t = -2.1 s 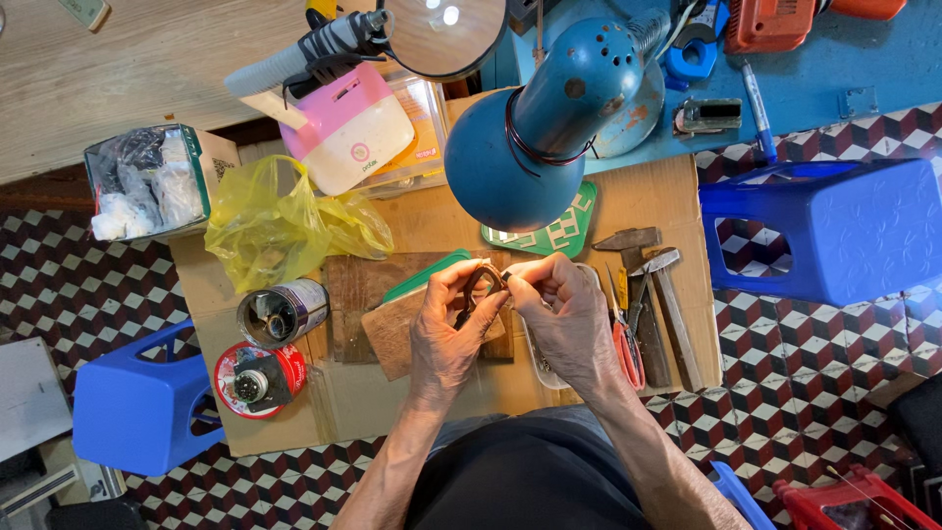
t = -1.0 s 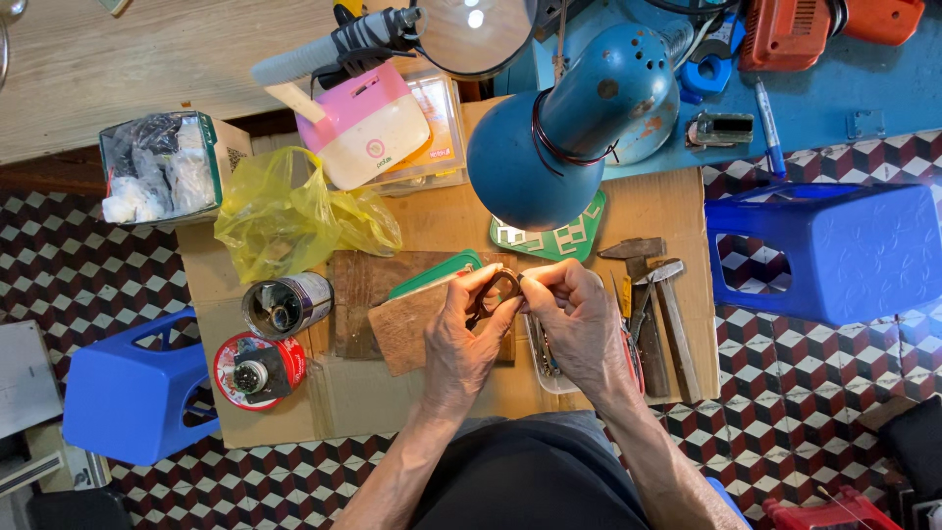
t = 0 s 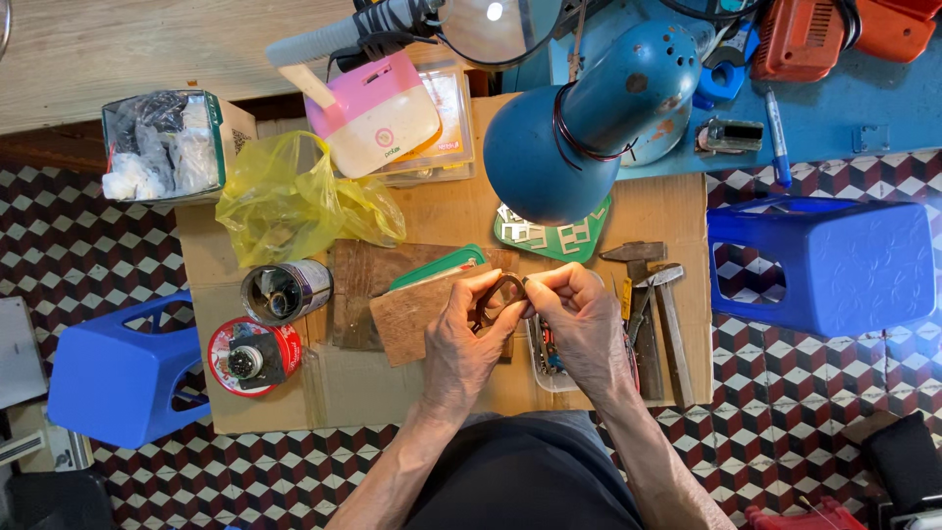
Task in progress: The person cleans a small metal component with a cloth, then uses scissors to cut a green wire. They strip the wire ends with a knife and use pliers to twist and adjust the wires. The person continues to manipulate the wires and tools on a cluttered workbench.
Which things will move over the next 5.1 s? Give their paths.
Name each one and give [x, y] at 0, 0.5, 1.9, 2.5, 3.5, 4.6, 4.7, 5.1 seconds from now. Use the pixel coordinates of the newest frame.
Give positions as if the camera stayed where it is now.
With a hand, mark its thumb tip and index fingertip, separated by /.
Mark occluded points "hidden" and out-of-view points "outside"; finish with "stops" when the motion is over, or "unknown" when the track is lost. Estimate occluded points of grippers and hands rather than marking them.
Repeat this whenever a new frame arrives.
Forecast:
dark brown eyeglass frame: [497, 302] [496, 303] [401, 360] [420, 342] [426, 341] [463, 233] [472, 232] [475, 237]
small dark abrasive piece: [525, 281] [526, 283] [459, 301] hidden hidden hidden hidden hidden
green-handled knife: hidden hidden [557, 336] hidden hidden [524, 304] [523, 306] [519, 309]
left hand: [521, 306]/[495, 278] [522, 309]/[496, 281] [415, 323]/[403, 307] [406, 296]/[434, 299] [401, 282]/[431, 343] [452, 185]/[458, 159] [474, 187]/[455, 146] [476, 204]/[453, 156]
right hand: [535, 286]/[534, 293] [536, 292]/[536, 290] [467, 301]/[467, 308] [538, 275]/[532, 278] [543, 330]/[553, 320] [529, 244]/[495, 210] [525, 243]/[492, 210] [516, 249]/[491, 217]

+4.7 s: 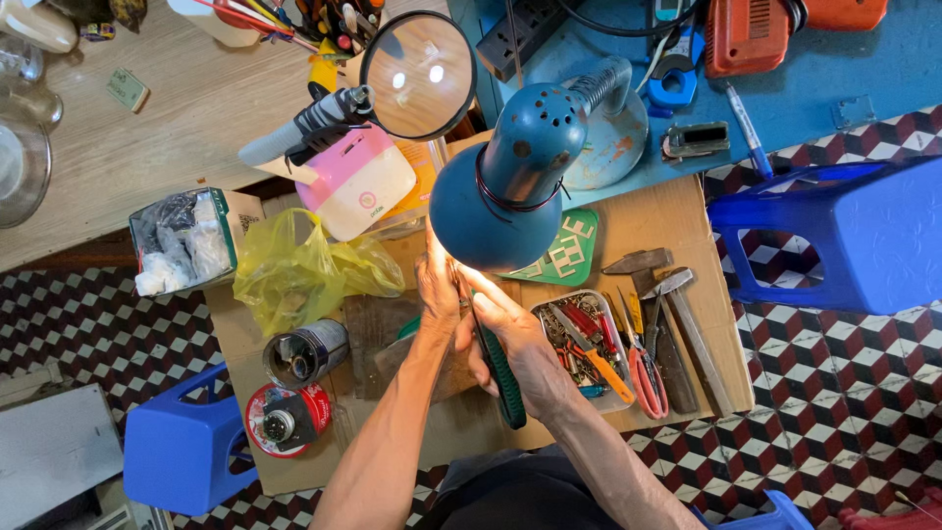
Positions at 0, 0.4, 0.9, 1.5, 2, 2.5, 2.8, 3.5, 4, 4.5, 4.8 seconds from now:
dark brown eyeglass frame: [456, 283] [463, 285] [468, 293] [477, 299] [467, 299] [462, 301] [454, 305] [438, 310] [430, 310] [439, 317] [444, 318]
green-handled knife: [493, 355] [493, 356] [500, 372] [504, 377] [502, 378] [509, 384] [498, 395] [479, 403] [465, 394] [489, 390] [512, 371]
left hand: [452, 241]/[427, 209] [459, 254]/[431, 216] [463, 262]/[443, 225] [453, 255]/[475, 279] [439, 247]/[466, 272] [435, 244]/[461, 283] [427, 253]/[451, 288] [418, 259]/[434, 299] [412, 261]/[428, 304] [413, 264]/[434, 307] [421, 267]/[442, 308]
right hand: [483, 297]/[458, 267] [480, 302]/[462, 271] [493, 310]/[469, 289] [501, 317]/[479, 310] [497, 318]/[472, 297] [493, 330]/[477, 297] [479, 337]/[465, 302] [455, 342]/[449, 313] [426, 366]/[451, 308] [456, 369]/[457, 321] [483, 359]/[473, 330]

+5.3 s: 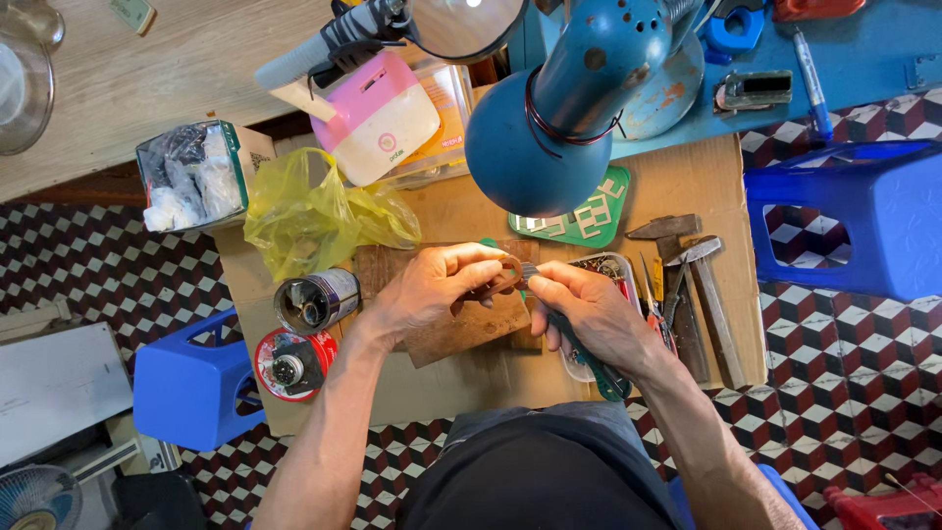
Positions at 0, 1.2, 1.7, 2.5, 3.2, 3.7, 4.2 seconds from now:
dark brown eyeglass frame: [486, 283] [484, 293] [479, 294] [454, 294] [447, 291] [447, 288] [451, 284]
green-handled knife: [573, 337] [584, 327] [587, 324] [605, 325] [610, 332] [610, 330] [609, 316]
left hand: [494, 265]/[512, 271] [498, 272]/[516, 268] [505, 293]/[516, 280] [494, 310]/[496, 293] [498, 310]/[507, 288] [504, 310]/[505, 286] [502, 302]/[504, 286]
right hand: [539, 280]/[531, 302] [540, 291]/[547, 300] [544, 299]/[534, 293] [554, 325]/[540, 302] [552, 319]/[553, 311] [552, 320]/[541, 293] [565, 321]/[538, 287]

